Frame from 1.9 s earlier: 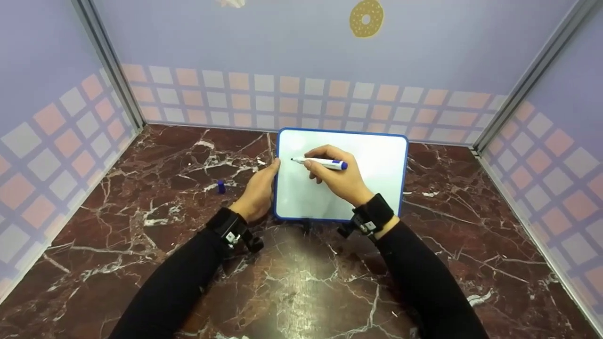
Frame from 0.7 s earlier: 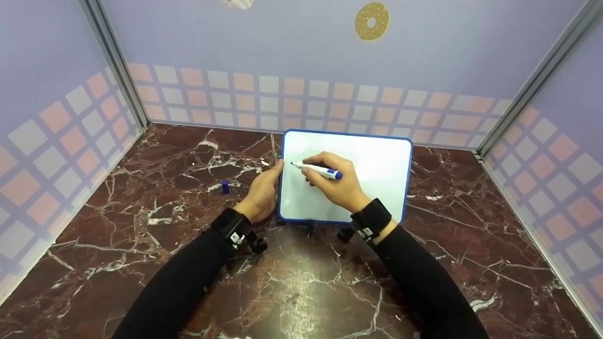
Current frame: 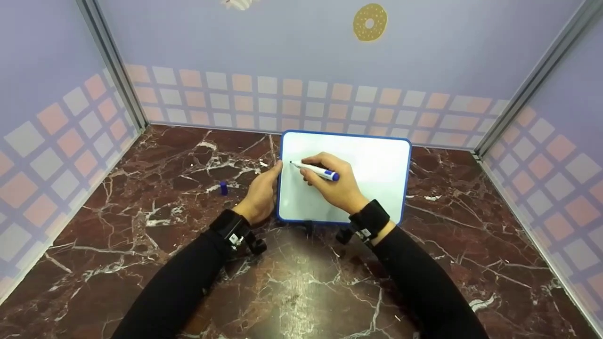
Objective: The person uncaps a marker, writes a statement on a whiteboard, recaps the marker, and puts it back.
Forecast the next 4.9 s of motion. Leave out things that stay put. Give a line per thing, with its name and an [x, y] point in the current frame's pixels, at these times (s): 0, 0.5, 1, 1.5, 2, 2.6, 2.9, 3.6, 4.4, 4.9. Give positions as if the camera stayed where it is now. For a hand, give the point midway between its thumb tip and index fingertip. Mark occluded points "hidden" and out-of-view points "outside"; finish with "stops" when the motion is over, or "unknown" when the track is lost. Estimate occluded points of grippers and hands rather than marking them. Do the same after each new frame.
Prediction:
white and blue marker: [316, 170] [315, 171] [316, 171] [316, 174] [317, 176] [315, 179] [315, 181] [313, 186] [312, 188] [316, 181]
right hand: [299, 164] [299, 165] [299, 166] [299, 168] [298, 171] [298, 176] [297, 178] [295, 185] [295, 186] [298, 179]

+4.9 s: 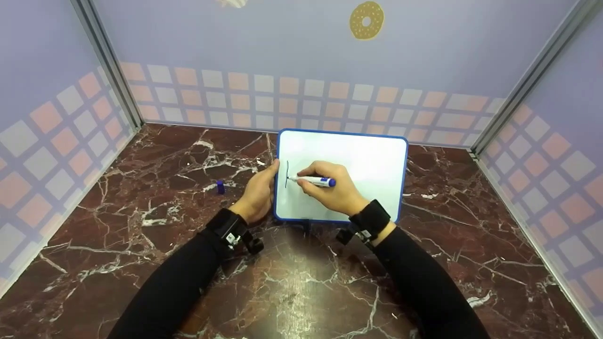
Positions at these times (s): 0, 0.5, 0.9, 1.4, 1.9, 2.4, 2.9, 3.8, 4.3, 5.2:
white and blue marker: [313, 180] [312, 180] [312, 179] [313, 180] [316, 178] [318, 177] [320, 176] [321, 176] [322, 176] [323, 170]
right hand: [295, 178] [294, 176] [294, 176] [296, 176] [299, 175] [301, 174] [302, 173] [304, 173] [304, 173] [306, 164]

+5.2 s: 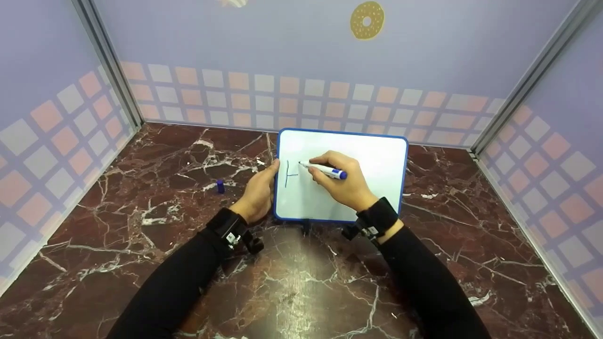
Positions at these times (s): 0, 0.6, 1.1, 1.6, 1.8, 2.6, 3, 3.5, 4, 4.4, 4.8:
white and blue marker: [323, 169] [323, 169] [322, 171] [322, 173] [322, 173] [322, 176] [321, 178] [320, 181] [319, 182] [320, 182] [328, 176]
right hand: [306, 164] [305, 163] [305, 166] [306, 169] [306, 170] [304, 175] [303, 177] [302, 181] [302, 182] [302, 182] [309, 176]

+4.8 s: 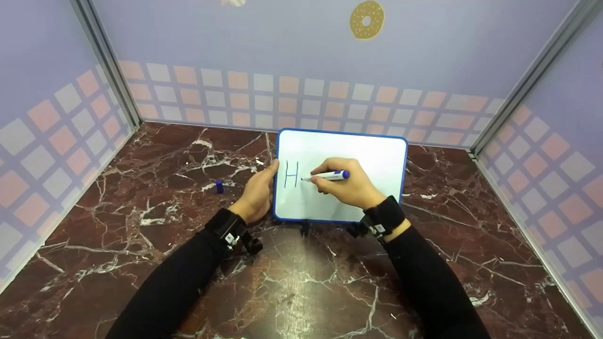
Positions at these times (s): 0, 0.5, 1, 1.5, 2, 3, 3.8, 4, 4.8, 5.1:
right hand: [308, 176] [310, 172] [310, 173] [311, 173] [313, 173] [318, 170] [318, 169] [318, 168] [313, 168] [312, 168]

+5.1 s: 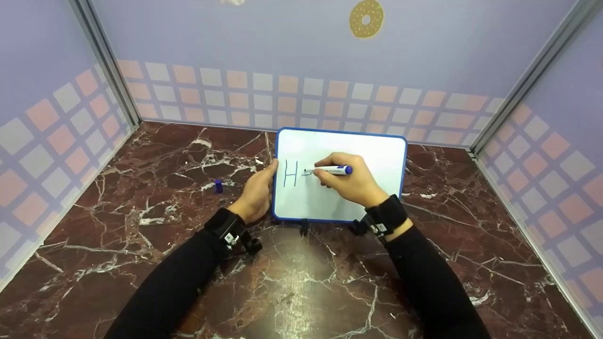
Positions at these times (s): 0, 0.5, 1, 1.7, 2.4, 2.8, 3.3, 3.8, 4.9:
white and blue marker: [330, 169] [327, 172] [327, 175] [329, 175] [333, 173] [338, 171] [343, 167] stops
right hand: [311, 167] [308, 171] [309, 175] [313, 175] [316, 174] [319, 170] [324, 164] stops

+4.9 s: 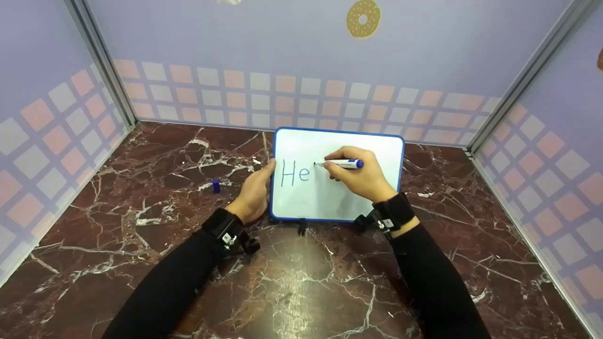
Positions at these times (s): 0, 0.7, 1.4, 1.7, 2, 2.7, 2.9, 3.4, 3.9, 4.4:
right hand: [322, 160] [321, 162] [321, 164] [320, 167] [319, 169] [318, 173] [319, 174] [319, 171] [326, 164] [327, 161]

